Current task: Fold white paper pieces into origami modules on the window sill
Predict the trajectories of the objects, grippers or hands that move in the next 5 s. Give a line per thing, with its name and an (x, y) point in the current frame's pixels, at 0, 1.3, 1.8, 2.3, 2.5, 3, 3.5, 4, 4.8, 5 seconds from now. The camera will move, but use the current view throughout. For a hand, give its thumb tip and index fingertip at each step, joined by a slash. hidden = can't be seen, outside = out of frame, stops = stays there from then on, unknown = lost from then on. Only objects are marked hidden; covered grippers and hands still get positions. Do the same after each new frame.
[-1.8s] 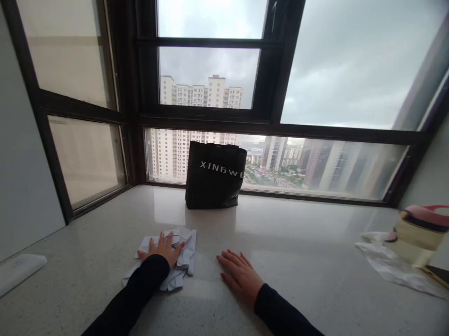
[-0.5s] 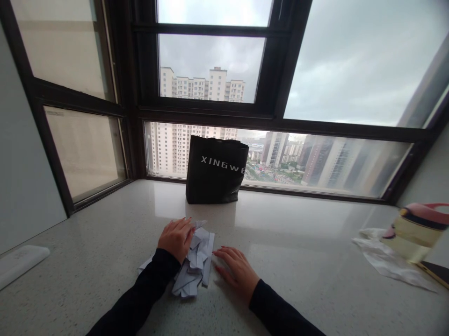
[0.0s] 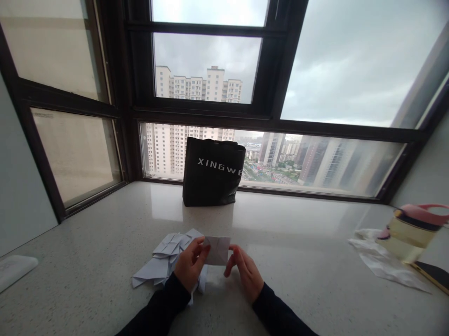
square folded white paper stack: (217, 250) (221, 261) (226, 263) (224, 265) (218, 271) (220, 271) (214, 253) (220, 261) (228, 253) (237, 247)
square folded white paper: (170, 245) (170, 245) (180, 241) (184, 229) (200, 239) (215, 262) hidden hidden hidden hidden
large white paper airplane: (152, 271) (152, 271) (152, 271) (185, 255) (186, 307) (199, 321) stops
left hand: (209, 247)/(213, 240) (219, 262)/(214, 241) (176, 243)/(178, 234) (178, 224)/(181, 213) (193, 240)/(200, 228) (212, 256)/(211, 238) (205, 248)/(205, 232) (212, 257)/(206, 234) (207, 248)/(208, 239) (185, 238)/(185, 221)
right hand: (237, 250)/(222, 251) (223, 282)/(219, 245) (226, 262)/(225, 241) (225, 258)/(219, 256) (227, 258)/(213, 260) (224, 264)/(215, 262) (232, 257)/(221, 243) (228, 260)/(220, 245) (234, 253)/(230, 252) (241, 246)/(237, 244)

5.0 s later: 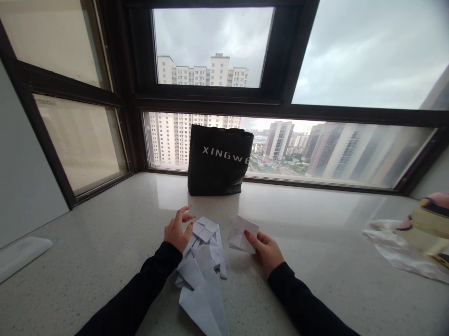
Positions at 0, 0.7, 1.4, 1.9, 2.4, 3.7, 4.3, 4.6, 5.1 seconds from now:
square folded white paper stack: (243, 234) (233, 242) (234, 242) (233, 243) (238, 240) (239, 247) (250, 246) (249, 248) (246, 250)
square folded white paper: (205, 229) (204, 223) (194, 218) (191, 217) (222, 235) hidden hidden hidden hidden
left hand: (190, 225)/(190, 208) (195, 226)/(197, 214) (190, 215)/(189, 214) (185, 212)/(184, 214) (215, 234)/(210, 215) (222, 242)/(217, 224) (240, 254)/(251, 242) (235, 250)/(245, 238) (237, 254)/(238, 231)
right hand: (247, 233)/(242, 232) (238, 242)/(233, 239) (239, 240)/(235, 238) (237, 240)/(233, 238) (240, 238)/(237, 234) (245, 246)/(240, 240) (246, 252)/(244, 252) (244, 258)/(243, 251) (245, 257)/(248, 261)

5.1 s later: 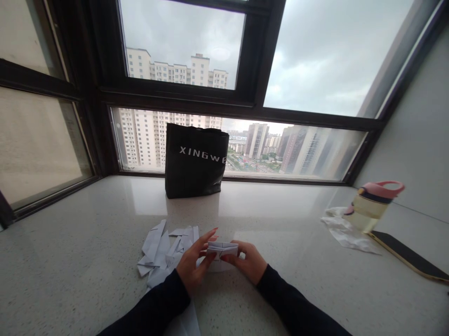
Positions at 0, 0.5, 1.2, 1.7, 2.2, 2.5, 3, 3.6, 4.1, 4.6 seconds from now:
left hand: (214, 255)/(215, 232) (213, 249)/(216, 263) (213, 258)/(218, 248) (215, 262)/(223, 252) (217, 261)/(223, 252) (215, 259)/(221, 252) (213, 256)/(217, 247) (215, 256)/(219, 252) (215, 258)/(219, 254) (213, 254)/(213, 232)
right hand: (222, 258)/(225, 260) (225, 257)/(219, 253) (225, 256)/(228, 255) (223, 255)/(226, 259) (224, 256)/(222, 253) (225, 258)/(218, 250) (226, 253)/(222, 252) (227, 249)/(229, 255) (227, 251)/(230, 256) (224, 245)/(229, 254)

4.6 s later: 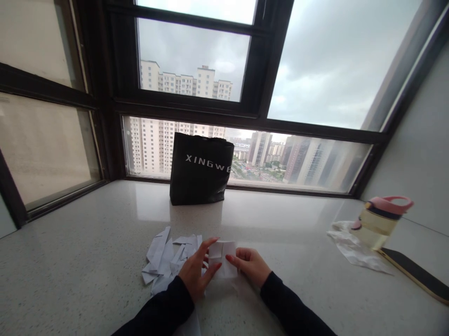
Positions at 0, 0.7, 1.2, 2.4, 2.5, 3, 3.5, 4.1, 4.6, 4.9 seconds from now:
square folded white paper stack: (223, 259) (236, 221) stops
large white paper airplane: (189, 327) (189, 327) (189, 327) (189, 327) (165, 327) (174, 333) stops
boat-shaped folded white paper stack: (199, 242) (199, 242) (199, 265) (211, 253) (209, 251) (208, 254) (206, 252) (206, 249) (191, 262) (192, 270)
boat-shaped folded white paper: hidden hidden hidden hidden hidden (163, 245) (161, 246) (164, 237) (175, 252) (192, 264)
left hand: (217, 264)/(217, 242) (175, 253)/(184, 263) (174, 257)/(185, 258) (186, 289)/(183, 280) (188, 279)/(181, 280) (177, 249)/(165, 260) (185, 252)/(180, 248) (168, 229)/(167, 224) (193, 256)/(191, 250) (200, 283)/(203, 252)
right hand: (228, 255)/(233, 266) (243, 221)/(245, 217) (203, 253)/(210, 254) (220, 256)/(219, 241) (220, 259)/(219, 239) (222, 263)/(212, 259) (218, 258)/(219, 239) (218, 260)/(222, 237) (207, 275)/(204, 256) (208, 271)/(202, 264)

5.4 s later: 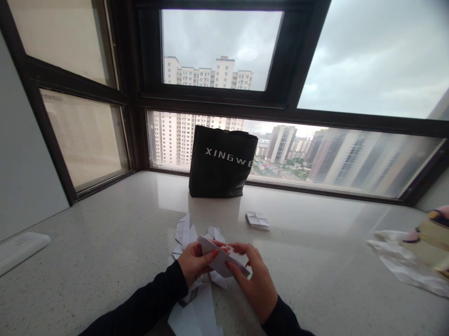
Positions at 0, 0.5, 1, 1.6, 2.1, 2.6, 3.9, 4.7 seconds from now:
boat-shaped folded white paper stack: (222, 259) (222, 258) (216, 255) (216, 257) (241, 235) (236, 243) (227, 258) (239, 248)
boat-shaped folded white paper: (182, 230) (182, 230) (182, 230) (182, 230) (186, 230) (187, 223) (220, 257) hidden
left hand: (220, 253)/(222, 246) (218, 250)/(219, 247) (200, 229)/(211, 240) (219, 266)/(217, 251) (190, 237)/(189, 225) (176, 235)/(183, 212) (218, 263)/(226, 255) (218, 256)/(224, 241)
right hand: (231, 262)/(230, 249) (230, 259)/(229, 266) (234, 259)/(231, 263) (237, 258)/(233, 260) (251, 243)/(248, 245) (247, 246)/(246, 251) (236, 259)/(235, 264) (250, 246)/(250, 250)

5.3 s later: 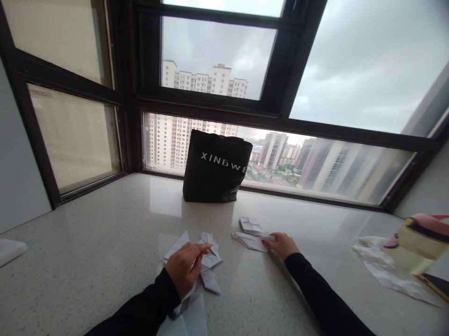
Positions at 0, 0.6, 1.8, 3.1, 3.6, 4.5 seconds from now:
small pointed white origami piece: (209, 243) (209, 243) (209, 243) (192, 226) (193, 231) (213, 248)
small pointed white origami piece: (210, 274) (210, 274) (210, 274) (209, 241) (221, 249) (219, 257)
left hand: (202, 258)/(213, 249) (202, 255)/(212, 250) (200, 257)/(211, 250) (189, 231)/(184, 231) (187, 235)/(190, 229) (210, 261)/(207, 241)
right hand: (264, 240)/(266, 243) (267, 239)/(275, 231) (275, 227)/(278, 224) (215, 253)/(212, 239) (230, 248)/(223, 244) (223, 260)/(226, 248)

